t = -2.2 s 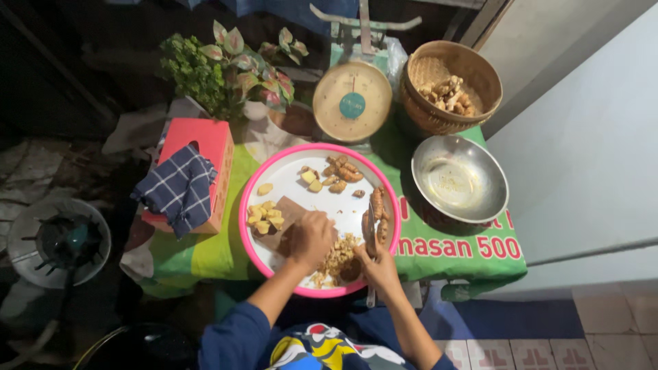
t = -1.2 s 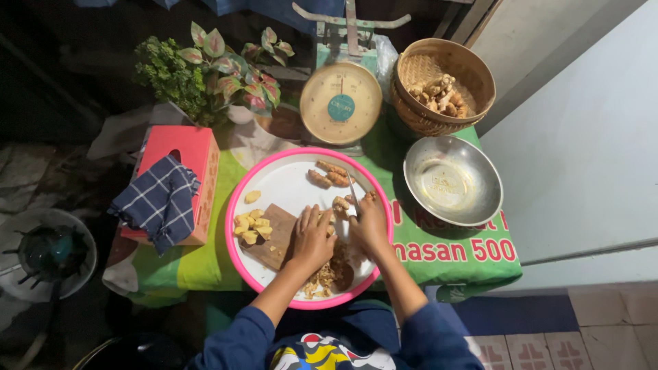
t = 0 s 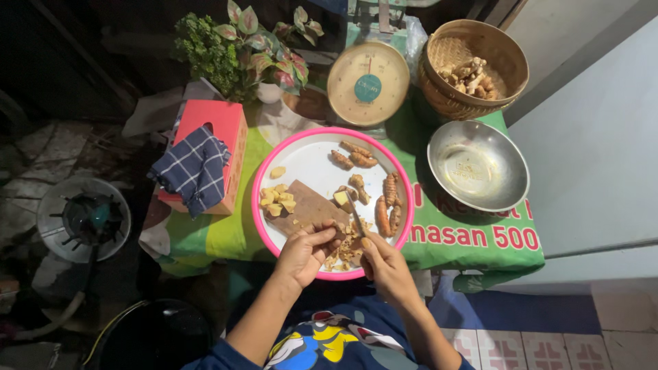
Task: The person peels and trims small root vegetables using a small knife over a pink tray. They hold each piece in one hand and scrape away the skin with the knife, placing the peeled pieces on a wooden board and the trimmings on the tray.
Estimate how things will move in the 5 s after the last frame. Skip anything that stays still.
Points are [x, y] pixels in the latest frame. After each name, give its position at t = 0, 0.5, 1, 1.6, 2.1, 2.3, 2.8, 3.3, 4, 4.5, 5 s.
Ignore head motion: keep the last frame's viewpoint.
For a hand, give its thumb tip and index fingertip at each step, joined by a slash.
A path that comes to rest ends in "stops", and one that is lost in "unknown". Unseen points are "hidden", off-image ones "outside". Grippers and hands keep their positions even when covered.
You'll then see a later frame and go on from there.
small knife: [359, 223] [341, 251] [342, 251] [342, 249] [338, 242] [340, 240] [357, 254] [339, 249] stops
small ginger piece: [338, 230] [332, 233] [334, 236] [336, 239] [336, 245] [339, 245] [337, 239] [333, 235] [335, 236] [335, 240] [337, 242]
left hand: [329, 230]/[331, 223] [323, 242]/[329, 225] [327, 245]/[331, 234] [329, 242]/[333, 232] [330, 244]/[334, 238] [332, 245]/[338, 239] [329, 242]/[334, 232] [325, 246]/[325, 233] [328, 244]/[331, 238] stops
right hand: [365, 242]/[354, 230] [345, 269]/[345, 236] [346, 268]/[341, 240] [348, 266]/[344, 238] [343, 255]/[340, 240] [349, 260]/[342, 237] [357, 244]/[348, 242] [342, 264]/[341, 234] [344, 264]/[342, 238] stops

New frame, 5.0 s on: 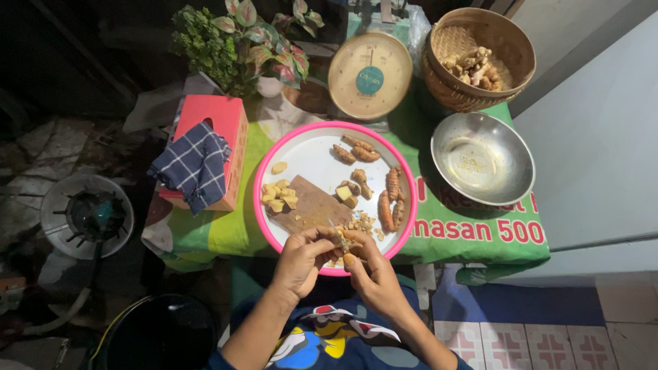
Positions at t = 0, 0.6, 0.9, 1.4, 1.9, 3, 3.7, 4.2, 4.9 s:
right hand: [348, 260]/[346, 236] [359, 243]/[349, 232] [346, 260]/[344, 231] [345, 254]/[346, 234] [345, 257]/[343, 229] [348, 254]/[346, 235] [346, 257]/[344, 229] [344, 252]/[345, 233] [352, 252]/[347, 231]

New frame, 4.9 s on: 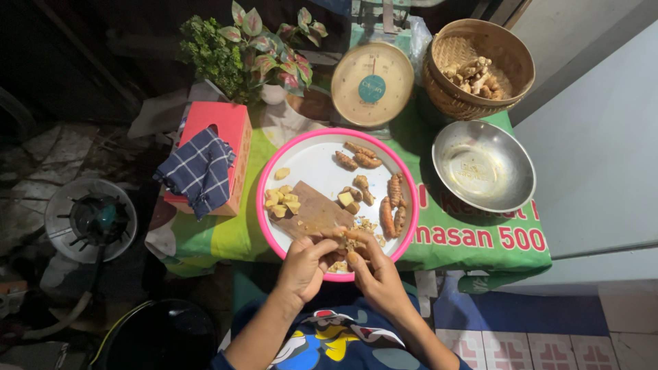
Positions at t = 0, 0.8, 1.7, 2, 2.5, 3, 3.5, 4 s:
small ginger piece: [342, 245] [336, 234] [337, 237] [342, 246] [343, 248] [340, 236] [335, 233] [341, 241]

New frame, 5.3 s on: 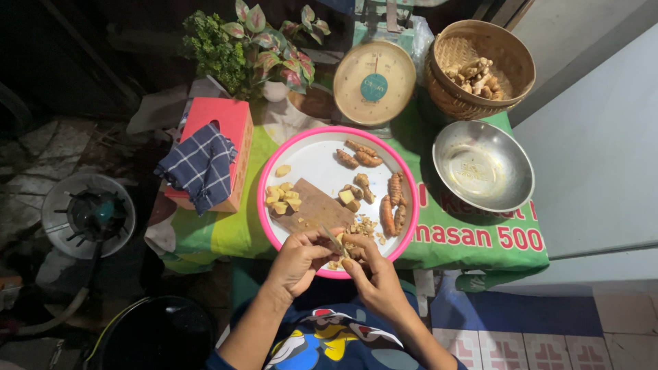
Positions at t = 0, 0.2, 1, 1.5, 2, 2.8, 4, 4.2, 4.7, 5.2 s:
small knife: [338, 245] [338, 244] [341, 236] [360, 247] [366, 245] [367, 217] [356, 239] [348, 238] [353, 231] [356, 223]
small ginger piece: [337, 244] [338, 243] [341, 241] [340, 237] [327, 227] [285, 204] [277, 207] stops
small brown ginger chunk: [354, 207] [354, 207] [354, 207] [354, 207] [354, 207] [354, 207] [340, 232] [337, 229] [346, 220] [355, 223]
left hand: [330, 246]/[340, 233] [331, 248]/[336, 241] [334, 242]/[339, 233] [333, 239]/[341, 229] [322, 234]/[323, 222] [301, 222]/[287, 202] [332, 234]/[334, 223] [332, 231]/[334, 219] [342, 227]/[342, 214] [349, 227]/[349, 218]
right hand: [345, 261]/[345, 238] [345, 260]/[345, 239] [345, 251]/[347, 233] [366, 241]/[361, 226] [370, 233]/[355, 249] [364, 216]/[366, 204] [364, 234]/[355, 219] [350, 247]/[350, 222] [358, 249]/[355, 222] [362, 237]/[358, 224]

